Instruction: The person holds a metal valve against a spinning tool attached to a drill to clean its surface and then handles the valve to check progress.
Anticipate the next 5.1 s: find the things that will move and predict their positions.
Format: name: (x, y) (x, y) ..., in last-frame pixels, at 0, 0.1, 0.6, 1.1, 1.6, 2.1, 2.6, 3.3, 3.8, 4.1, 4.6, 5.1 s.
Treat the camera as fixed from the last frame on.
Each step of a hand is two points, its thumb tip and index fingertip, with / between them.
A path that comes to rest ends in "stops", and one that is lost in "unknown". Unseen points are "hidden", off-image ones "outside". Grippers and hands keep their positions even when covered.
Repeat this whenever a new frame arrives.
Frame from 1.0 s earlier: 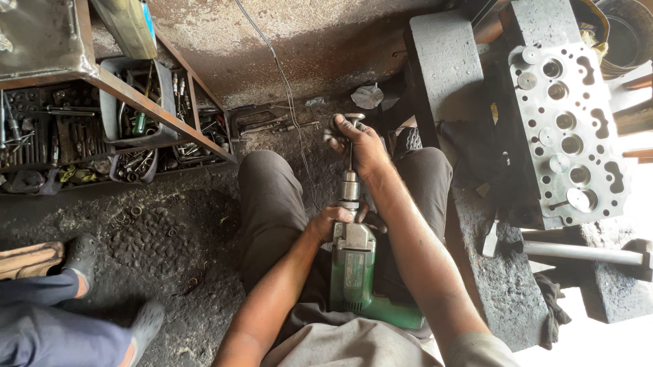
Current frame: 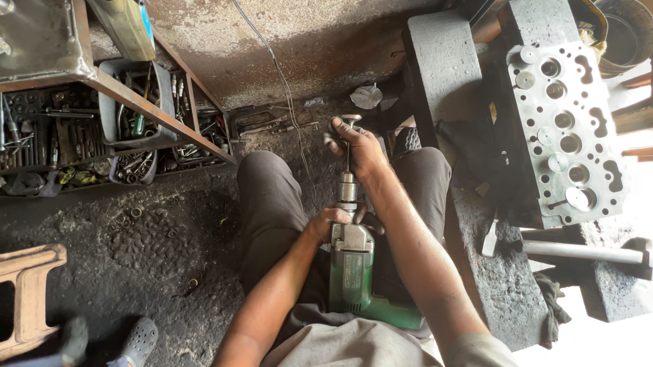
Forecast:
green electric drill: (353, 267) (353, 267) (353, 267) (353, 268) (353, 267) (352, 267) (351, 267) (358, 260) (365, 260) (367, 263) (367, 259) (354, 266)
metal engine valve: (349, 146) (348, 146) (349, 146) (351, 147) (350, 145) (349, 147) (349, 147) (348, 133) (357, 133) (361, 134) (365, 131) (346, 140)
small piece of sandpaper: (342, 125) (341, 125) (341, 125) (344, 126) (344, 125) (343, 127) (344, 126) hidden hidden hidden (481, 135) (357, 109)
right hand: (339, 121)/(334, 127) (338, 120)/(334, 126) (339, 120)/(334, 125) (339, 118)/(336, 126) (341, 121)/(337, 126) (340, 122)/(335, 127) (339, 121)/(336, 126) (445, 143)/(441, 134) (480, 212)/(494, 208) (484, 199)/(495, 193) (476, 144)/(490, 131) (355, 121)/(348, 104)

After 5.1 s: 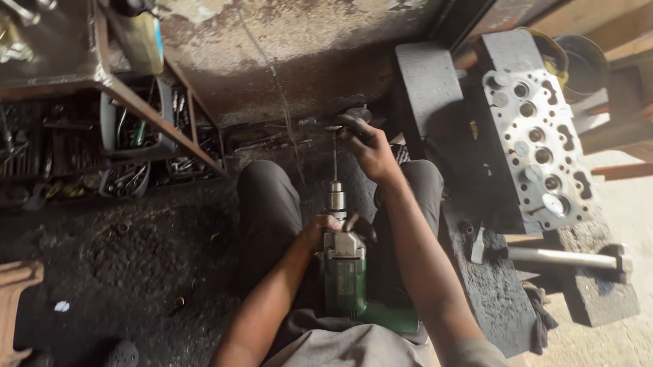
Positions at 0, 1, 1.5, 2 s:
right hand: (344, 134)/(337, 119) (337, 134)/(333, 129) (336, 135)/(335, 132) (340, 134)/(334, 127)

